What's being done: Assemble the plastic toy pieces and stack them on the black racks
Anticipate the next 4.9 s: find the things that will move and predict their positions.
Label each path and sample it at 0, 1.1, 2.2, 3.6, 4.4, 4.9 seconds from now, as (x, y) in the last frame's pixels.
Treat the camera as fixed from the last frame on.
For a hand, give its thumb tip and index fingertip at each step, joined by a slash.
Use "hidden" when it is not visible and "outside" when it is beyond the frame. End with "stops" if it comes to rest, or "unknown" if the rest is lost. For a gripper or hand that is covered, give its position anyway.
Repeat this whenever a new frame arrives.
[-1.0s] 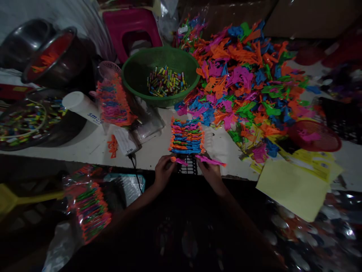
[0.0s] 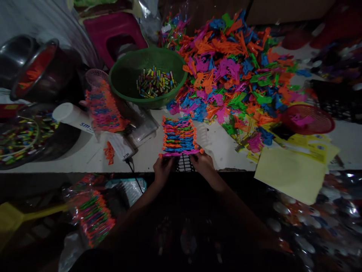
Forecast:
pink toy gun: (169, 155) (174, 156) (173, 154) (174, 147) (174, 147) hidden
pink toy gun: (191, 153) (192, 153) (189, 151) (189, 145) (189, 145) hidden
green toy gun: hidden hidden hidden (163, 158) (167, 151) (172, 149)
pink toy gun: hidden hidden hidden (216, 152) (195, 152) (190, 149)
left hand: (172, 158)/(170, 157) (175, 156)/(174, 157) (177, 158)/(173, 157) (171, 163)/(170, 160) (171, 153)/(167, 148) (173, 153)/(169, 150)
right hand: (190, 155)/(191, 152) (189, 154)/(188, 150) (188, 154)/(189, 151) (199, 156)/(199, 154) (190, 152)/(189, 149) (187, 151)/(189, 151)

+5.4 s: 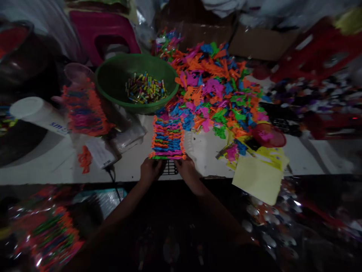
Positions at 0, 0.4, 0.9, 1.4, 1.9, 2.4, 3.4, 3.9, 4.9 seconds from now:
pink toy gun: (231, 153) (230, 149) (198, 178) (153, 166) (157, 163) (161, 163) stops
blue toy gun: (242, 148) (242, 148) (242, 148) (209, 162) (186, 162) (183, 161) (180, 162) (176, 161) (176, 161)
left hand: (161, 161)/(159, 163) (175, 173)/(176, 172) (191, 177)/(193, 174) (156, 169)/(154, 166) (159, 166)/(157, 162) (160, 167)/(159, 164) (163, 165)/(162, 164) (165, 165)/(162, 161) (163, 163)/(161, 167)

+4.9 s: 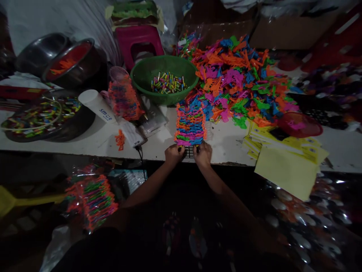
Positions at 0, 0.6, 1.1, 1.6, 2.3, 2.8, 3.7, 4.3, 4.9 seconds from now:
blue toy gun: hidden hidden hidden hidden (215, 126) (215, 126) (173, 166) (177, 151) (181, 151)
pink toy gun: hidden hidden hidden hidden (226, 124) (234, 127) (228, 149) (206, 147) (199, 147)
left hand: (182, 146)/(181, 150) (184, 145)/(178, 148) (184, 147)/(180, 150) (182, 150)/(180, 149) (189, 162)/(186, 168) (225, 156)/(223, 156) (174, 159)/(175, 156) (179, 151)/(176, 149) (182, 150)/(180, 146)
right hand: (195, 146)/(196, 145) (194, 145)/(197, 141) (194, 145)/(196, 145) (196, 149)/(196, 144) (218, 131)/(218, 130) (225, 134)/(225, 134) (222, 148)/(220, 149) (198, 148)/(200, 148) (196, 148)/(198, 151)

